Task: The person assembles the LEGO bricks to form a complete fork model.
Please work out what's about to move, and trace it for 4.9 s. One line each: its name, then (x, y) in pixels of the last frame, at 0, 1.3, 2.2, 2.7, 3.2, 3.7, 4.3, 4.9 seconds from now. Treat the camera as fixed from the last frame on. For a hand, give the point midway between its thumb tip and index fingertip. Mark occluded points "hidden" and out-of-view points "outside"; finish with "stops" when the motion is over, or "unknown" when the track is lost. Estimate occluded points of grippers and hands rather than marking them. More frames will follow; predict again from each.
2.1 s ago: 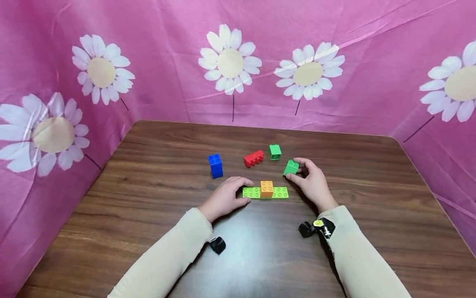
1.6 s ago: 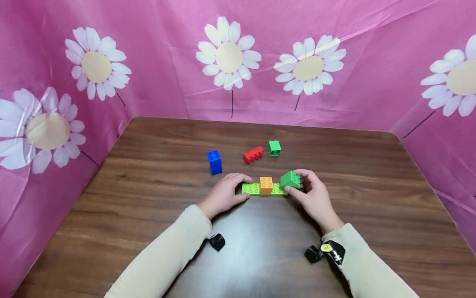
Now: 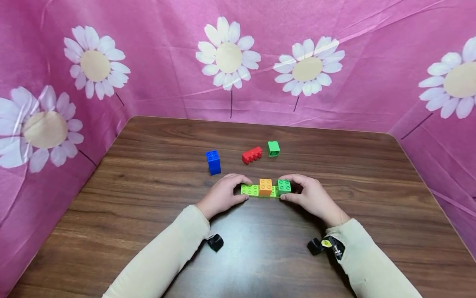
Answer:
green square LEGO brick: (284, 187) (306, 185) stops
green square LEGO brick: (274, 149) (274, 149) (274, 149) (274, 149) (275, 148) (269, 156) (267, 168) (266, 181)
lime green LEGO plate with orange brick: (265, 190) (286, 189) stops
red rectangular LEGO brick: (252, 155) (252, 155) (251, 142) (250, 136) stops
left hand: (255, 192) (260, 178) (267, 149) (270, 143) (279, 147) (274, 155) (272, 169) (272, 183)
right hand: (285, 189) (308, 191) stops

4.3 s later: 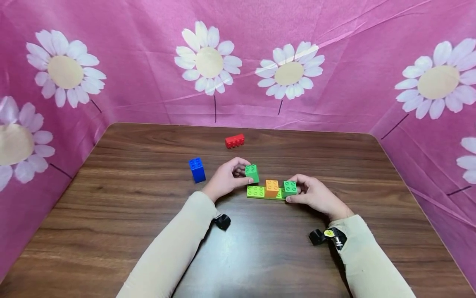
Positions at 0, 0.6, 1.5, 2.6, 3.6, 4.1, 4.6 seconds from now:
green square LEGO brick: (290, 189) (290, 189) (290, 189) (268, 194) (266, 190) (260, 177) (257, 169)
green square LEGO brick: (252, 173) (251, 187) (254, 187) (231, 194) (230, 191) (227, 184) (227, 181)
lime green LEGO plate with orange brick: (271, 191) (270, 192) (271, 191) (249, 197) (248, 193) (244, 184) (243, 178)
left hand: (257, 174) (257, 188) (259, 191) (239, 199) (238, 195) (236, 187) (237, 184)
right hand: (292, 195) (292, 196) (292, 195) (269, 199) (258, 153) (250, 143) (245, 135)

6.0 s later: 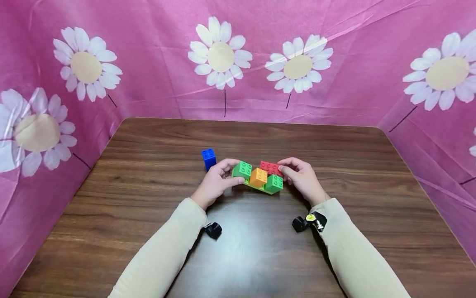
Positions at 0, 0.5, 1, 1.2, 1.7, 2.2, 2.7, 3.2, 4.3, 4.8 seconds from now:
green square LEGO brick: (274, 184) (275, 164) (276, 169) (276, 171) (282, 185) (280, 193) (280, 194) (281, 193) stops
green square LEGO brick: (242, 171) (235, 164) (237, 167) (238, 168) (242, 181) (241, 189) (241, 191) (242, 190) stops
lime green LEGO plate with orange brick: (257, 180) (255, 169) (257, 172) (257, 173) (262, 186) (260, 194) (260, 196) (261, 196) (261, 191) (261, 192)
red rectangular LEGO brick: (271, 169) (259, 191) (258, 200) (258, 201) (258, 201) (258, 205) (259, 206) hidden (256, 200) (256, 200)
left hand: (247, 172) (242, 167) (244, 169) (243, 171) (248, 184) (256, 195) (256, 197) (256, 197) (221, 148) (212, 156)
right hand: (285, 166) (273, 187) (273, 194) (276, 188) (275, 190) (272, 199) (273, 201) (273, 200) (273, 195) (274, 195)

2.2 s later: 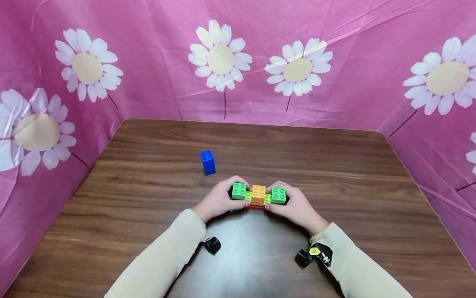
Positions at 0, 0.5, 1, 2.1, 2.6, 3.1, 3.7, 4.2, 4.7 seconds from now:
green square LEGO brick: (278, 195) (278, 196) (279, 195) (279, 192) (279, 192) (284, 185) (291, 167) (287, 165) (293, 171)
green square LEGO brick: (239, 191) (239, 193) (241, 192) (241, 189) (241, 189) (247, 176) (251, 161) (244, 160) (248, 169)
lime green LEGO plate with orange brick: (258, 196) (258, 198) (259, 198) (259, 194) (259, 194) (265, 184) (269, 168) (264, 166) (269, 174)
red rectangular LEGO brick: (257, 207) (257, 208) hidden (255, 202) (254, 202) (258, 193) (266, 178) (261, 177) (266, 186)
tall blue LEGO brick: (208, 162) (208, 162) (208, 162) (208, 162) (208, 161) (219, 170) (245, 187) (267, 199) (269, 199)
left hand: (254, 198) (254, 199) (255, 199) (219, 150) (211, 158) (222, 172) (249, 191) (270, 202) (272, 194)
right hand: (271, 201) (271, 204) (271, 203) (271, 198) (272, 198) (277, 188) (288, 172) (282, 169) (287, 177)

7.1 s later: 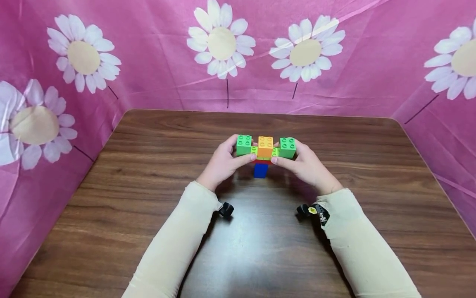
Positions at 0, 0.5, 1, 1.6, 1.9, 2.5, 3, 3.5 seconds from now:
tall blue LEGO brick: (260, 171) (258, 170) (260, 170) (260, 171) (260, 172) (261, 171) (262, 171) (257, 184)
left hand: (258, 149) (256, 149) (257, 150) (257, 150) (257, 151) (248, 145) (246, 146) (244, 147)
right hand: (278, 153) (276, 152) (277, 153) (276, 153) (277, 153) (289, 145) (293, 147) (287, 151)

